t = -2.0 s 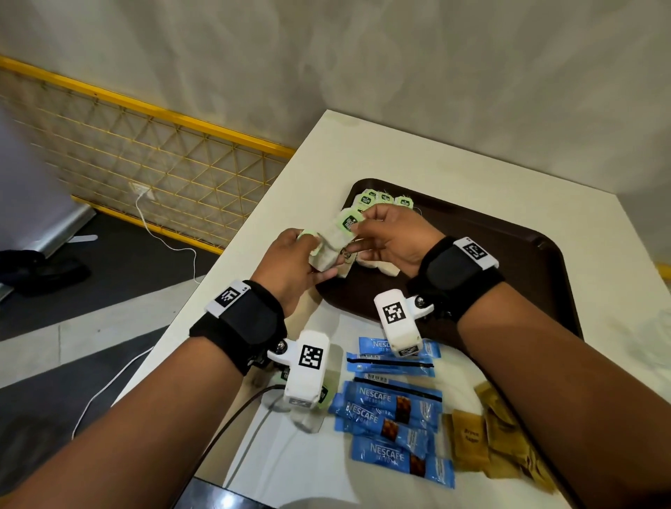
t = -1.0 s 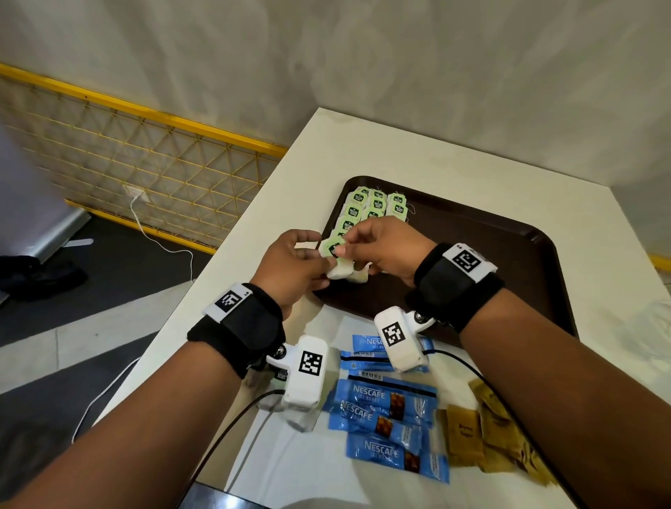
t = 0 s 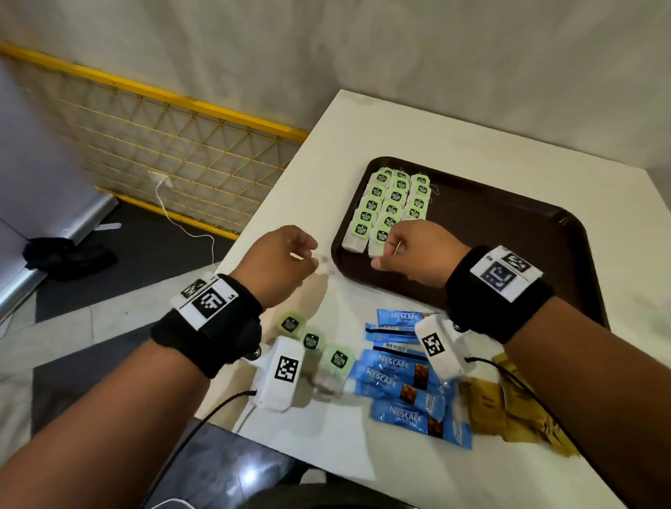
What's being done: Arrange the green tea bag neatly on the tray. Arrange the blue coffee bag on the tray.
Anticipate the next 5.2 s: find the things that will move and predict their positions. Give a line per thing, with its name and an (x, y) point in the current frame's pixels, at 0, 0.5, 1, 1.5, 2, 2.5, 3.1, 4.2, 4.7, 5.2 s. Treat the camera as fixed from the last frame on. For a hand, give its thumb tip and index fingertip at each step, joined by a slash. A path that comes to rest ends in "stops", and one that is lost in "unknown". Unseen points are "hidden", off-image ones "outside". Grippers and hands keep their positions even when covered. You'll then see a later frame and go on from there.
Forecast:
green tea bag: (334, 368) (330, 372) (333, 363) (354, 268) (355, 249) stops
green tea bag: (309, 348) (308, 351) (311, 354) (310, 317) (324, 287) (349, 274) (382, 258) stops
green tea bag: (287, 329) (292, 326) (293, 315) (293, 304) (302, 275) (324, 262) (343, 255) (405, 265) stops
left hand: (315, 256)/(316, 246) (315, 344)/(288, 309) (313, 351)/(310, 322) (312, 313)/(307, 307) (326, 280)/(314, 274) (352, 269)/(339, 256) (346, 230)/(353, 246) (343, 252)/(333, 239) (340, 259)/(330, 243) (432, 392)/(419, 314)
right hand: (370, 261)/(390, 258) (323, 366)/(342, 337) (329, 356)/(334, 333) (359, 265)/(360, 250) (359, 243)/(364, 233) (354, 231)/(364, 245) (388, 251)/(395, 251) (409, 253)/(415, 255) (405, 260)/(419, 254) (429, 301)/(441, 305)

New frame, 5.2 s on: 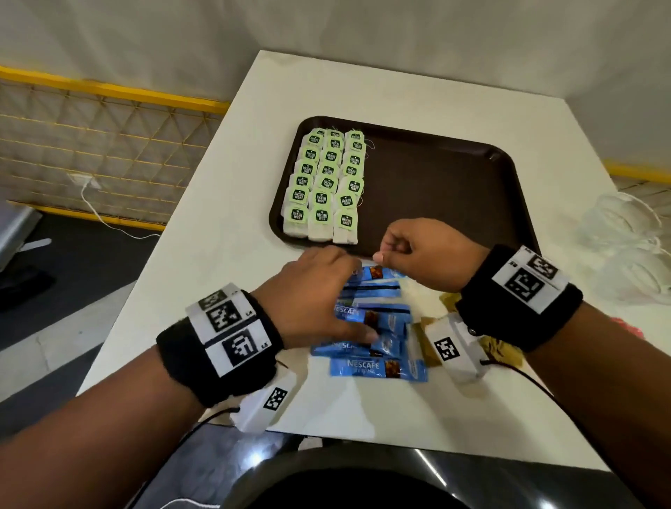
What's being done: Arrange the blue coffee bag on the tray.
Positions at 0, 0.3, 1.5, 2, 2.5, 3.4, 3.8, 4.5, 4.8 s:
bunch of blue coffee sachets: (372, 323) (382, 330) (376, 293) (379, 256) (375, 155) (356, 146) (342, 144) (347, 154) (345, 154)
blue Nescafe sachet: hidden hidden hidden hidden hidden (418, 76) (413, 71) (396, 112) (396, 113)
left hand: (381, 338)/(364, 268) (371, 375)/(373, 273) (375, 301)/(366, 281) (380, 274)/(381, 234) (415, 159)/(414, 159) (384, 117)/(383, 121) (358, 109)/(362, 115) (357, 136)/(360, 137) (355, 135)/(355, 133)
right hand: (371, 253)/(385, 256) (383, 271)/(396, 272) (382, 310)/(378, 295) (391, 274)/(394, 272) (377, 201)/(384, 208) (405, 141)/(399, 145) (418, 128)/(416, 129) (402, 142)/(398, 139) (397, 147)/(394, 146)

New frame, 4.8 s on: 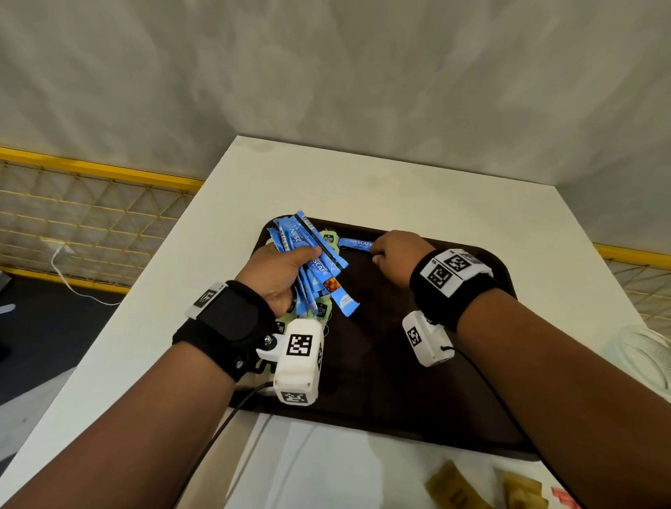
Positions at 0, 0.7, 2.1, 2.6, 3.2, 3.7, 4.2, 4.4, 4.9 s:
bunch of blue coffee sachets: (311, 264) (287, 259) (286, 277) (289, 276) (283, 255) (282, 273) (288, 278) stops
blue Nescafe sachet: hidden (335, 245) (363, 256) (352, 254) (356, 256) stops
blue Nescafe sachet: hidden hidden hidden hidden (305, 276) (348, 268) (354, 272) (366, 279) (366, 272)
left hand: (320, 250)/(321, 248) (300, 221)/(308, 237) (313, 249)/(315, 261) (307, 240)/(309, 257) (293, 216)/(296, 238) (313, 251)/(309, 257) (320, 254)/(314, 265) (315, 252)/(307, 262) (315, 255)/(306, 264)
right hand: (374, 253)/(372, 248) (357, 255)/(362, 254) (384, 257)/(381, 251) (358, 251)/(365, 252) (314, 294)/(324, 287) (363, 262)/(360, 261) (368, 277)/(364, 267) (391, 278)/(384, 276) (387, 278)/(382, 276)

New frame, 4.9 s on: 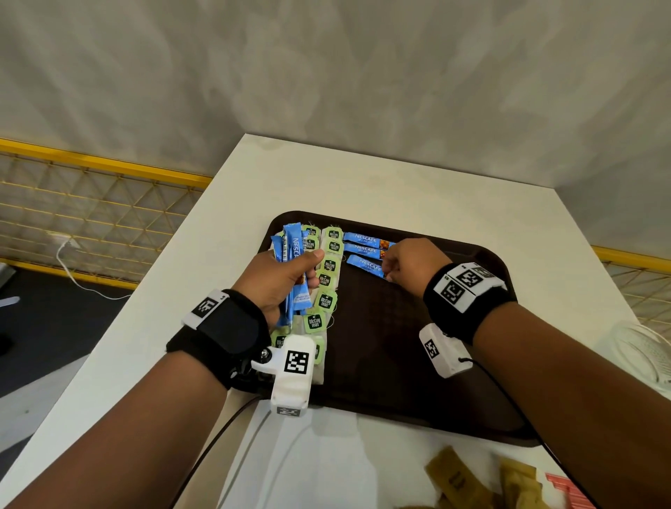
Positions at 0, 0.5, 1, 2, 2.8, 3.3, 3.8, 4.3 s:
bunch of blue coffee sachets: (292, 271) (295, 278) (321, 287) (288, 255) (293, 273) (299, 280) (321, 286) (303, 282)
blue Nescafe sachet: hidden hidden (336, 275) (341, 250) (370, 276) (364, 271) (374, 276) (374, 276)
blue Nescafe sachet: hidden hidden hidden hidden hidden hidden (340, 272) (343, 258)
left hand: (323, 248)/(314, 257) (316, 257)/(322, 261) (344, 276)/(349, 270) (311, 226)/(308, 228) (315, 239)/(316, 246) (308, 263)/(321, 260) (336, 264)/(350, 259) (319, 262)/(330, 257)
right hand: (391, 273)/(386, 271) (377, 254)/(376, 251) (336, 249)/(343, 239) (338, 272)/(343, 250) (385, 281)/(383, 271) (378, 270)/(377, 264) (344, 234)/(344, 236) (366, 247)/(368, 237)

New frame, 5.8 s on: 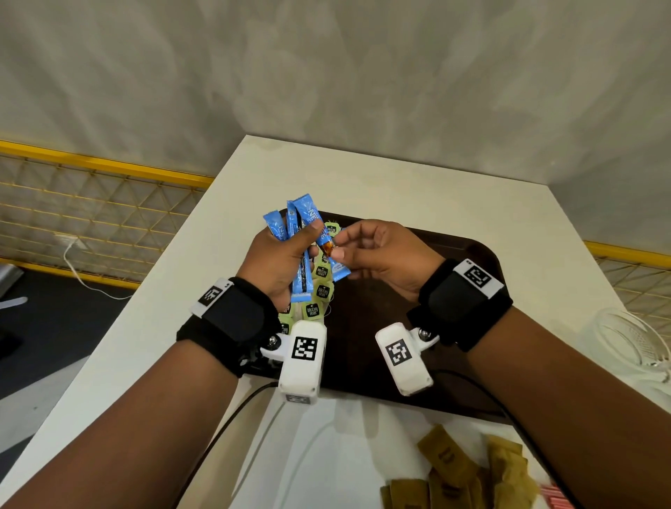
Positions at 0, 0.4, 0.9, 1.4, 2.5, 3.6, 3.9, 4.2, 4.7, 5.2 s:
bunch of blue coffee sachets: (298, 250) (284, 252) (289, 266) (288, 271) (288, 277) (289, 299) (288, 300) (288, 302) (308, 312) hidden
blue Nescafe sachet: (321, 237) (334, 246) (366, 272) (362, 278) stops
blue Nescafe sachet: hidden hidden hidden hidden (349, 260) (373, 293) (362, 293) (358, 286) (359, 292) (359, 292)
left hand: (319, 220)/(320, 225) (306, 219)/(309, 229) (303, 228)/(310, 239) (305, 238)/(310, 245) (314, 228)/(316, 250) (318, 264)/(317, 275) (317, 265)/(316, 277) (318, 264)/(317, 277) (321, 232)/(343, 277) (336, 264)/(325, 271)
right hand: (334, 254)/(334, 244) (346, 255)/(345, 248) (380, 283)/(384, 275) (380, 281)/(374, 274) (372, 269)/(368, 265) (388, 293)/(392, 285) (384, 298)/(379, 290) (381, 291)/(376, 284) (319, 272)/(327, 272) (336, 260)/(342, 261)

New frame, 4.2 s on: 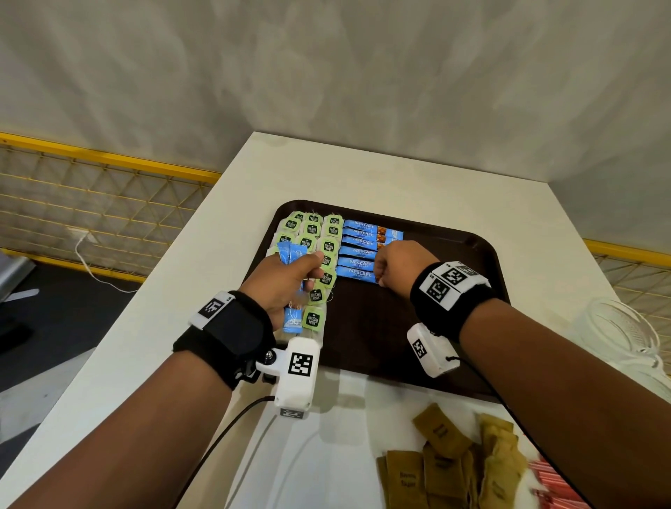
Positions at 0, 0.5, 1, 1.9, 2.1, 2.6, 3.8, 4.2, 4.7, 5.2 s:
bunch of blue coffee sachets: (292, 285) (312, 293) hidden hidden hidden hidden hidden hidden hidden hidden
blue Nescafe sachet: hidden hidden (338, 260) (373, 297) (371, 296) (362, 288) stops
blue Nescafe sachet: hidden hidden (300, 277) (298, 282) (301, 281) (319, 279) (371, 310) (358, 303) (364, 314) (372, 325)
left hand: (321, 250)/(321, 262) (325, 217)/(345, 261) (339, 249)/(328, 255) (299, 250)/(302, 253) (305, 252)/(304, 254) (314, 253)/(309, 256) (311, 265)/(307, 272) (295, 268)/(294, 274) (338, 293)/(338, 298) (463, 462)/(463, 428)
right hand: (382, 279)/(377, 273) (323, 256)/(330, 257) (339, 245)/(344, 246) (396, 287)/(395, 291) (389, 290)/(388, 289) (379, 285)/(378, 285) (384, 306)/(388, 299) (376, 300)/(376, 301) (387, 319)/(397, 315) (515, 474)/(506, 428)

